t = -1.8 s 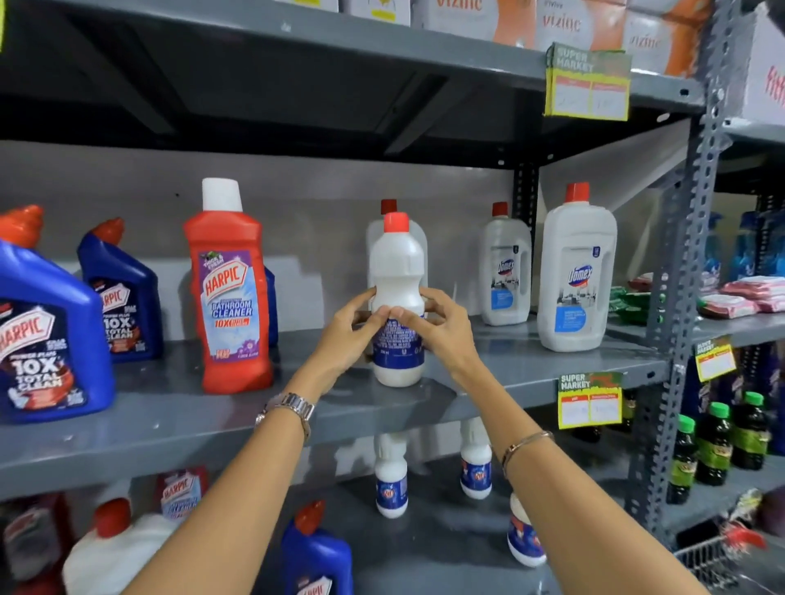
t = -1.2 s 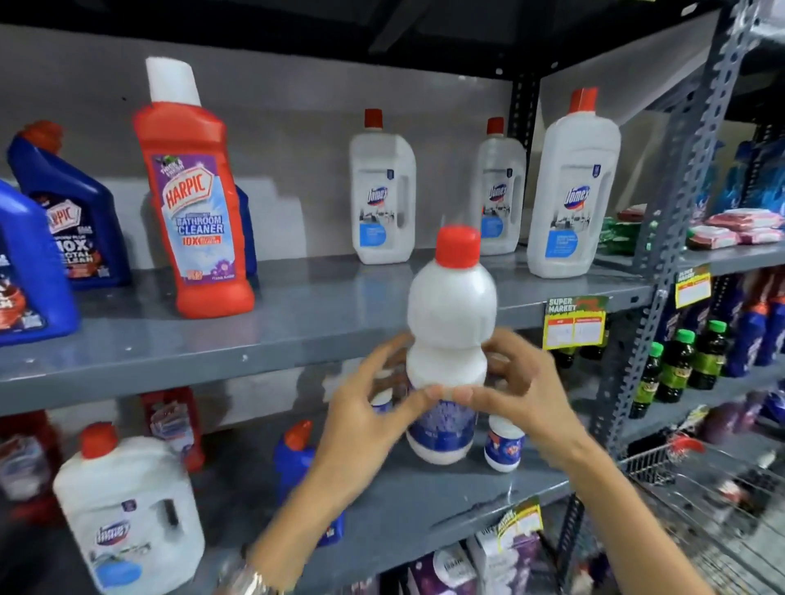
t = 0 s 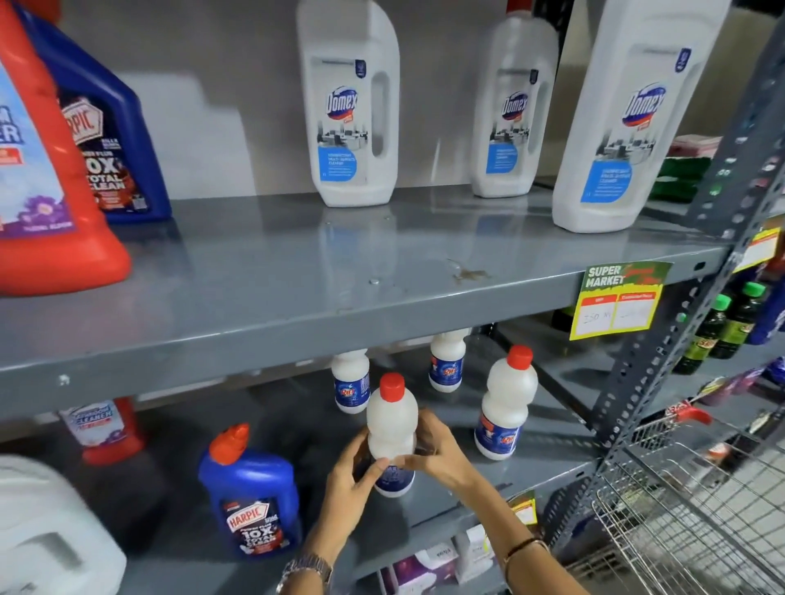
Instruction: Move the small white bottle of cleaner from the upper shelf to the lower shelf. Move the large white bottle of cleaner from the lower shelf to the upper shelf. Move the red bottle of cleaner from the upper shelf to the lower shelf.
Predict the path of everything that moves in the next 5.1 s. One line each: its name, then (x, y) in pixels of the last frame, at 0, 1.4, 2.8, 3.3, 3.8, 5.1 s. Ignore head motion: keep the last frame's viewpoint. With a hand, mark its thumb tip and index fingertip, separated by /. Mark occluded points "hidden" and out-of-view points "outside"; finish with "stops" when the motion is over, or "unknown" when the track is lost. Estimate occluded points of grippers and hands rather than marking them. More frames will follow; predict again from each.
large white Domex bottle: (49, 540) (55, 518) (254, 38) (388, 99) (390, 101) (406, 108)
red Harpic bathroom cleaner bottle: (39, 172) (39, 172) (39, 172) (39, 172) (39, 172) outside
left hand: (383, 464)/(372, 429) outside outside (386, 37)/(331, 28) (355, 28)/(291, 10) outside
right hand: (392, 465)/(398, 419) outside/(48, 487) outside (399, 49)/(418, 15) (409, 21)/(472, 6) outside

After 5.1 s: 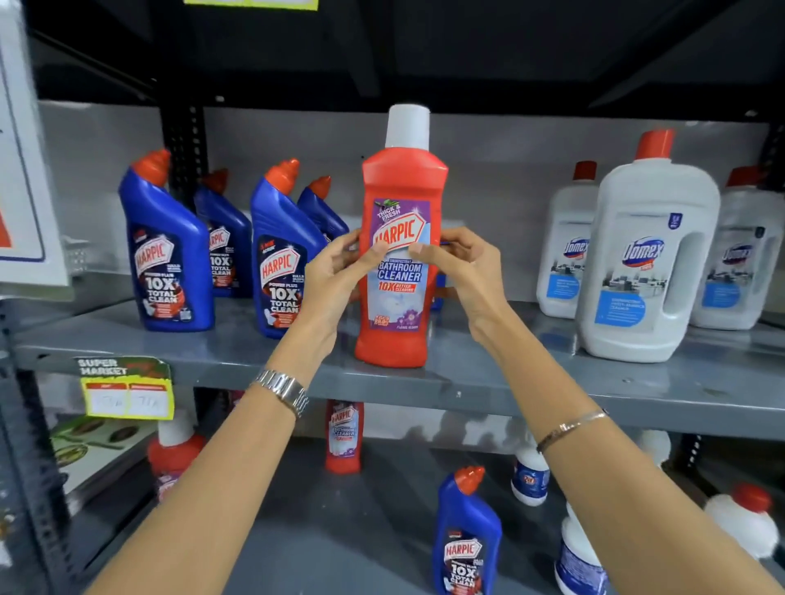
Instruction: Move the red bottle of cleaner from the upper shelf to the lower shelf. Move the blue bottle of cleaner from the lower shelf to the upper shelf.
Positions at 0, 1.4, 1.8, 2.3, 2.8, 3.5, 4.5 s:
red Harpic bathroom cleaner bottle: (400, 243) (313, 498) stops
blue Harpic toilet cleaner bottle: (466, 540) (466, 540) (466, 540) (466, 540) (466, 540) (464, 549) (436, 258)
left hand: (382, 244)/(374, 228) (297, 517)/(293, 489) (300, 510)/(295, 482) (284, 511)/(270, 476) (439, 532)/(425, 496) (452, 551)/(443, 520) (420, 230)/(408, 211)
right hand: (412, 246)/(424, 239) (311, 511)/(325, 487) (312, 508)/(328, 483) (349, 524)/(362, 492) (469, 551)/(492, 501) (473, 563)/(487, 520) (445, 250)/(462, 211)

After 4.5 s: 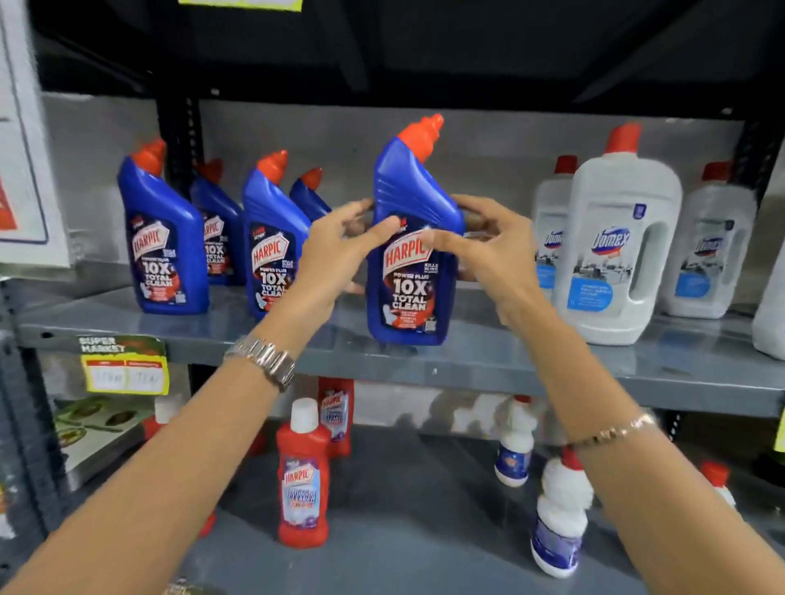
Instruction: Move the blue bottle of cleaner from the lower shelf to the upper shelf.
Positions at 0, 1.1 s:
left hand: (398, 217)/(389, 199) (395, 233)/(382, 219)
right hand: (420, 235)/(438, 200) (411, 240)/(433, 220)

